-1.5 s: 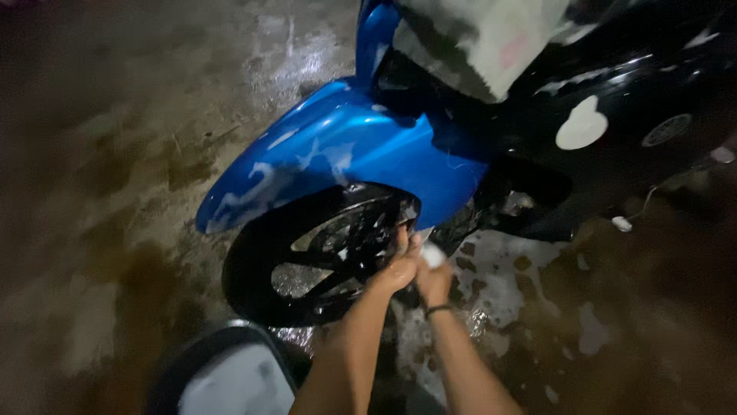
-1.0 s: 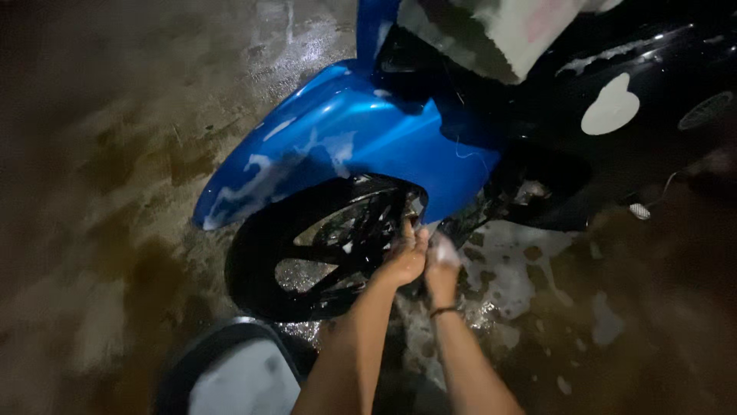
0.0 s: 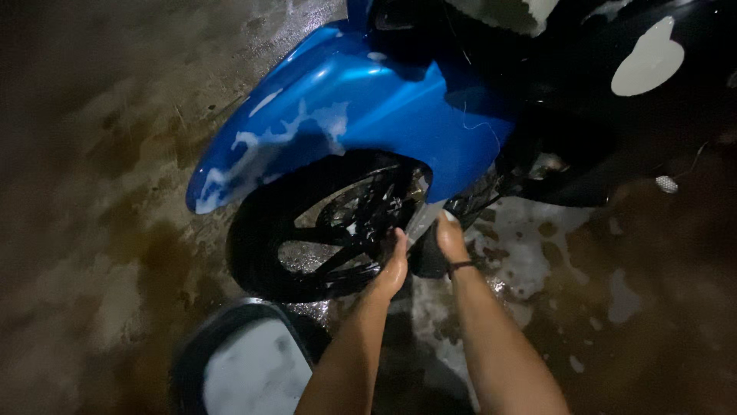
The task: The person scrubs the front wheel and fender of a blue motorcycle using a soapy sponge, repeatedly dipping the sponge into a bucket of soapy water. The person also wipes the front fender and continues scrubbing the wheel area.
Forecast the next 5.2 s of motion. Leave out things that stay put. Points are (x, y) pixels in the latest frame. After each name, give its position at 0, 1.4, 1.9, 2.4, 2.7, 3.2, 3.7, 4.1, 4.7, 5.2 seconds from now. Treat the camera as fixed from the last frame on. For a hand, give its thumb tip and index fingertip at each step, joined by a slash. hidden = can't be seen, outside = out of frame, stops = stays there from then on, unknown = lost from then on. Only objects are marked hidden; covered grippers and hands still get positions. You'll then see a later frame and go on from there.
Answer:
black sponge: (431, 251) (396, 253) (344, 161) (381, 194) (369, 166) (285, 267) (302, 293) (335, 316) (304, 273) (279, 295)
left hand: (398, 229)/(392, 225) (359, 208)/(372, 200) (311, 229)/(345, 212) (317, 212)/(346, 197) (315, 177)/(346, 173) (277, 267)/(301, 259) (290, 295)/(293, 301) (335, 317)/(333, 329) (286, 274)/(292, 271) (256, 301)/(266, 299)
right hand: (441, 210)/(436, 212) (397, 212)/(405, 203) (354, 146)/(355, 148) (411, 159)/(392, 162) (404, 142)/(389, 150) (281, 250)/(286, 231) (300, 299)/(310, 269) (327, 323)/(336, 291) (296, 275)/(302, 256) (270, 280)/(286, 275)

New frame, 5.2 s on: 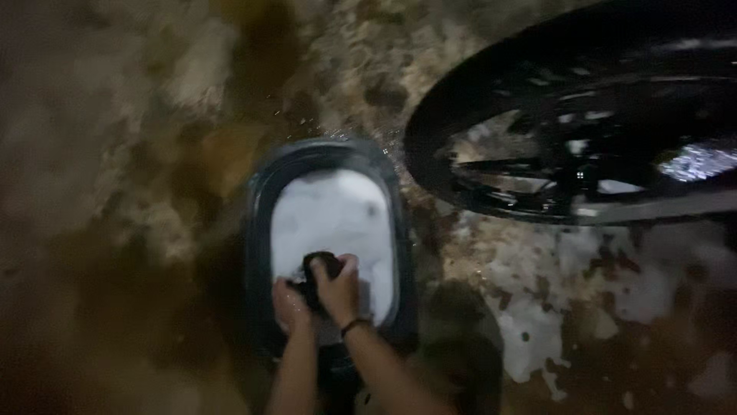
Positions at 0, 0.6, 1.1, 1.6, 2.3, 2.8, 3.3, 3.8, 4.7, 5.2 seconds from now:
black sponge: (317, 278) (520, 280) (645, 382) (606, 368) (547, 363) (538, 381) (507, 365) (466, 350) (421, 333) (446, 334)
left hand: (284, 271)/(296, 268) (422, 264)/(416, 240) (580, 408)/(566, 328) outside/(590, 350) outside/(616, 360) (543, 379)/(561, 341) (553, 382)/(571, 323) (574, 406)/(592, 331) (525, 378)/(572, 321) (399, 386)/(397, 308)
right hand: (316, 259)/(337, 256) (535, 286)/(570, 275) (623, 373)/(725, 391) (674, 368)/(719, 379) (562, 367)/(574, 347) (524, 366)/(539, 352) (501, 363)/(512, 334) (519, 372)/(525, 350) (415, 335)/(430, 320) (435, 330)/(457, 314)

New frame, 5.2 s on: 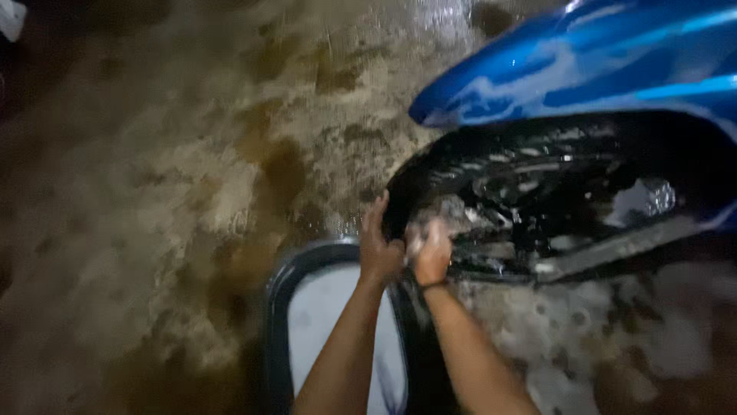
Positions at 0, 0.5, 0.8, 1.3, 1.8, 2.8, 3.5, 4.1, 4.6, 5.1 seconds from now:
black sponge: (423, 227) (461, 230) (430, 253) (417, 245) (392, 296) (369, 346) (353, 323) (350, 319) (415, 256) (473, 195)
left hand: (393, 243)/(385, 192) (399, 254)/(391, 208) (396, 245)/(388, 208) (371, 214)/(390, 193) (388, 266)/(385, 246) (347, 344)/(356, 349) (337, 316)/(341, 316) (325, 317)/(333, 325) (374, 255)/(383, 257) (412, 229)/(421, 228)
right hand: (415, 224)/(427, 214) (447, 228)/(456, 225) (419, 249)/(429, 234) (418, 242)/(422, 235) (401, 279)/(406, 266) (356, 360)/(376, 324) (342, 317)/(353, 310) (341, 312)/(353, 308) (421, 243)/(437, 225) (457, 194)/(472, 181)

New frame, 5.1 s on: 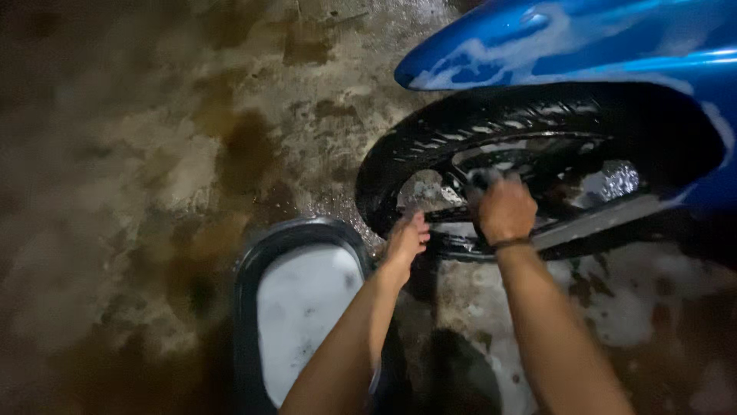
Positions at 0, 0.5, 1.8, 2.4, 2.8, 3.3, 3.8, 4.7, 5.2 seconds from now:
black sponge: (486, 188) (531, 194) (492, 229) (461, 204) (450, 204) (414, 238) (410, 221) (477, 259) (424, 245)
left hand: (415, 217)/(423, 216) (440, 218)/(417, 192) (462, 214)/(462, 221) (435, 200)/(458, 198) (426, 215)/(447, 213) (394, 249)/(406, 251) (385, 242)/(400, 249) (405, 233)/(402, 228) (424, 243)/(430, 208)
right hand: (468, 186)/(486, 173) (523, 196)/(526, 165) (486, 234)/(537, 210) (462, 225)/(475, 188) (458, 232)/(449, 206) (421, 243)/(423, 213) (409, 243)/(409, 210) (460, 270)/(470, 258) (412, 246)/(427, 235)

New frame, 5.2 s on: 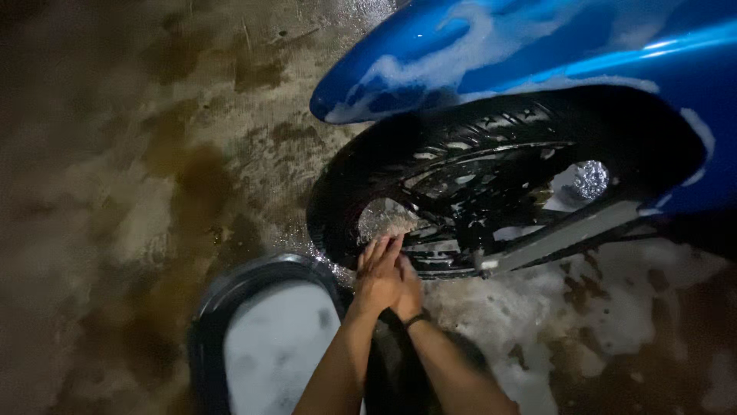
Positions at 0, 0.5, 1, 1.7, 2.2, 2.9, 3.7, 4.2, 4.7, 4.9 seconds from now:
black sponge: (403, 267) (417, 260) (402, 260) (427, 261) (359, 275) (367, 262) (485, 316) (383, 282) (345, 265) (348, 275)
left hand: (399, 267)/(398, 230) (409, 271)/(398, 242) (398, 281)/(395, 244) (372, 290)/(374, 267) (320, 278)/(324, 273) (336, 273)/(345, 277) (434, 288)/(435, 281) (363, 271)/(366, 261) (336, 259)/(339, 269) (342, 273)/(347, 291)
right hand: (391, 271)/(404, 256) (406, 268)/(432, 258) (391, 281)/(402, 255) (415, 264)/(436, 251) (353, 269)/(388, 260) (378, 286)/(366, 264) (480, 306)/(498, 292) (379, 295)/(389, 259) (339, 289)/(344, 247) (341, 302)/(346, 265)

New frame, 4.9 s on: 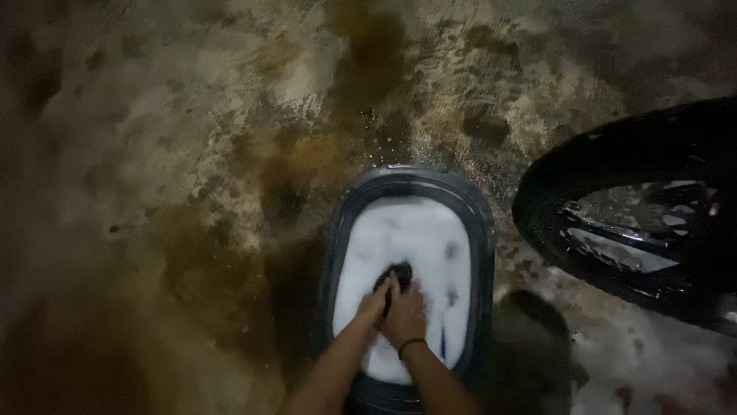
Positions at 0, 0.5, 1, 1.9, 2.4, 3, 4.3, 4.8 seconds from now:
black sponge: (394, 282) (363, 276) (349, 306) (626, 382) (709, 410) hidden (552, 349) (545, 347)
left hand: (388, 277)/(387, 293) (337, 277)/(366, 274) (337, 304)/(349, 303) (592, 345)/(581, 353) outside outside (502, 334)/(510, 327) (495, 337)/(500, 329)
right hand: (380, 313)/(396, 273) (356, 300)/(370, 261) (335, 319)/(355, 301) (643, 396)/(681, 380) (665, 401)/(729, 393) (603, 364)/(626, 355) (539, 350)/(568, 329) (545, 338)/(570, 318)

